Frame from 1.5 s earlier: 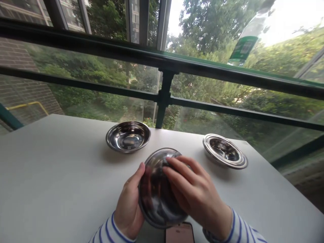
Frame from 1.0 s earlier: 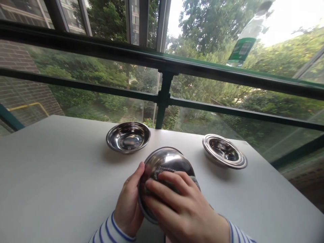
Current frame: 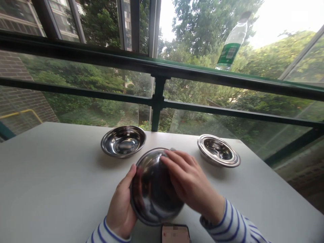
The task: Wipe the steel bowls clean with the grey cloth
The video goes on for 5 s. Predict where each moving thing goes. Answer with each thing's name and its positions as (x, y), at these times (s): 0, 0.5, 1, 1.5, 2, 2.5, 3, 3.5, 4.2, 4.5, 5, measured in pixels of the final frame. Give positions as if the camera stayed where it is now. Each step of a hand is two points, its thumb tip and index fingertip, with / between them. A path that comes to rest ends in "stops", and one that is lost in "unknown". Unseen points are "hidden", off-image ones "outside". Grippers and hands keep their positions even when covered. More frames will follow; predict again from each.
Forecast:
steel bowl: (158, 187) (158, 186) (156, 186) (157, 184) (155, 185) (155, 184) (152, 179) (159, 185) (161, 184) (148, 172) (150, 172)
grey cloth: (171, 151) (169, 154) (198, 176) (173, 154) (158, 176) (160, 170) (158, 176) (158, 171) (163, 166) (164, 175) (165, 180)
left hand: (142, 167)/(150, 160) (141, 168)/(149, 161) (139, 167)/(147, 161) (138, 166)/(147, 160) (138, 166)/(147, 162) (137, 166)/(146, 161) (135, 165)/(144, 160) (139, 167)/(149, 162) (139, 167)/(145, 162) (126, 162)/(134, 157) (124, 162)/(135, 155)
right hand: (171, 174)/(160, 160) (176, 170)/(165, 156) (168, 184)/(156, 172) (173, 177)/(162, 166) (166, 190)/(158, 182) (166, 186)/(158, 177) (166, 192)/(156, 185) (164, 189)/(155, 179) (156, 199)/(144, 187) (153, 207)/(143, 201) (153, 215)/(144, 207)

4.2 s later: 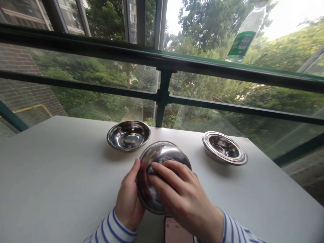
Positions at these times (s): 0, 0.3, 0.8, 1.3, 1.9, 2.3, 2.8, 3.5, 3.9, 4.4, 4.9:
steel bowl: (164, 178) (151, 165) (153, 166) (147, 167) (146, 170) (148, 171) (152, 176) (157, 181) (156, 181) (156, 179) (156, 178)
grey cloth: (166, 161) (167, 169) (168, 174) (162, 169) (162, 169) (165, 167) (172, 154) (173, 153) (198, 171) (172, 149) (177, 157)
left hand: (142, 160)/(149, 156) (130, 156)/(138, 151) (128, 155)/(138, 149) (125, 158)/(132, 152) (126, 159)/(134, 152) (128, 159)/(135, 154) (132, 161)/(139, 154) (138, 161)/(147, 156) (140, 162)/(148, 157) (139, 161)/(147, 156) (137, 161)/(143, 155)
right hand: (159, 191)/(148, 179) (156, 199)/(146, 193) (156, 206)/(147, 198) (166, 185)/(157, 177) (166, 183)/(158, 172) (170, 178)/(162, 168) (176, 167)/(168, 160) (177, 166)/(168, 157) (166, 172)/(157, 161) (171, 163)/(163, 155) (182, 163)/(172, 159)

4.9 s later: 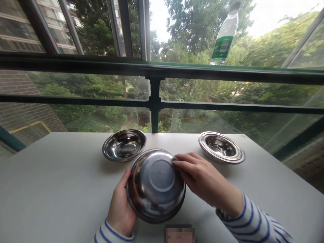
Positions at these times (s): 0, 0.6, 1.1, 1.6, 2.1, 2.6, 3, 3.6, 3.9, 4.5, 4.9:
steel bowl: (156, 186) (160, 191) (156, 183) (160, 185) (160, 187) (152, 180) (148, 177) (145, 174) (145, 175) (150, 177) (147, 176)
grey cloth: (175, 161) (169, 155) (195, 195) (169, 151) (197, 169) (169, 152) (168, 153) (167, 156) (169, 158) (170, 176) (164, 173)
left hand: (135, 170)/(142, 163) (140, 170)/(147, 165) (136, 168)/(144, 160) (141, 168)/(148, 161) (142, 169)/(149, 164) (133, 167)/(141, 159) (128, 167)/(135, 157) (120, 166)/(126, 155) (122, 166)/(129, 157) (128, 167)/(136, 161) (126, 166)/(135, 160)
right hand: (180, 168)/(171, 165) (177, 168)/(166, 161) (180, 162)/(170, 153) (173, 172)/(161, 159) (162, 188)/(151, 173) (177, 167)/(163, 156) (176, 167)/(163, 157) (176, 175)/(162, 164) (172, 186)/(158, 176) (166, 205)/(152, 199) (167, 203)/(153, 196)

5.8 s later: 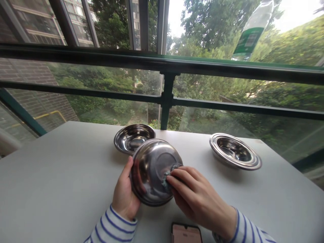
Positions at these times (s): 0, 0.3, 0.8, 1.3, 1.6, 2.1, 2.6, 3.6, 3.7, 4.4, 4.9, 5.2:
steel bowl: (156, 172) (157, 174) (162, 177) (162, 179) (162, 179) (163, 179) (158, 177) (165, 181) (164, 179) (170, 182) (169, 183) (168, 177)
grey cloth: (170, 173) (171, 172) (170, 168) (172, 167) (172, 167) (168, 168) (172, 162) (181, 150) (196, 181) (187, 172) (198, 172) (180, 176)
left hand: (137, 158)/(146, 155) (139, 159)/(149, 156) (144, 161)/(153, 157) (145, 161)/(154, 156) (144, 162)/(153, 157) (145, 163)/(153, 158) (141, 161)/(151, 156) (146, 163)/(155, 158) (145, 162)/(153, 158) (149, 163)/(157, 162) (151, 165)/(158, 162) (150, 164)/(157, 165)
right hand: (175, 190)/(165, 178) (173, 193)/(163, 183) (173, 188)/(163, 176) (172, 188)/(163, 176) (173, 187)/(163, 175) (171, 186)/(162, 173) (177, 175)/(168, 163) (179, 170)/(169, 157) (161, 200)/(150, 183) (161, 196)/(150, 182) (168, 189)/(156, 173) (155, 216)/(141, 203)

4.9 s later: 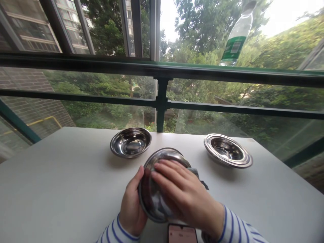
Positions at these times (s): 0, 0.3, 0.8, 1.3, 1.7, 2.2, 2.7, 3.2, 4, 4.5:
steel bowl: (166, 185) (164, 180) (163, 182) (164, 184) (166, 181) (164, 183) (150, 174) (157, 180) (164, 182) (164, 176)
grey cloth: (192, 173) (175, 178) (182, 176) (200, 198) (179, 178) (183, 175) (168, 159) (175, 151) (189, 181) (176, 173)
left hand: (147, 168)/(154, 165) (146, 167)/(153, 168) (145, 167)/(151, 165) (147, 168)/(155, 161) (147, 167)/(154, 167) (145, 167)/(153, 163) (130, 162)/(138, 157) (139, 165)/(147, 160) (144, 165)/(152, 162) (145, 163)/(152, 163)
right hand: (163, 191)/(152, 176) (151, 219)/(137, 207) (154, 209)/(142, 196) (184, 158)/(174, 150) (149, 216)/(138, 207) (153, 206)/(141, 192) (171, 185)/(160, 173) (174, 177)/(163, 161) (160, 207)/(145, 190) (151, 206)/(138, 190)

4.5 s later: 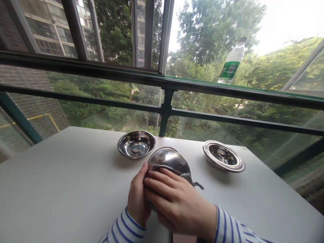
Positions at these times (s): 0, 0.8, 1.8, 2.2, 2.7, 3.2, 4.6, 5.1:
steel bowl: (168, 178) (167, 180) (158, 174) (157, 173) (160, 172) (160, 171) (161, 179) (163, 180)
grey cloth: (180, 174) (163, 158) (187, 189) (174, 182) (171, 175) (171, 180) hidden hidden
left hand: (150, 164)/(157, 164) (151, 164)/(156, 161) (138, 161)/(146, 157) (137, 162)/(145, 157) (141, 163)/(148, 159) (140, 162)/(148, 159) (148, 163)/(155, 158) (148, 164)/(155, 158)
right hand: (158, 203)/(146, 188) (159, 181)/(150, 173) (186, 172)/(179, 156) (160, 212)/(146, 206) (152, 205)/(141, 192) (158, 211)/(146, 206) (171, 156)/(162, 146) (165, 165)/(156, 155)

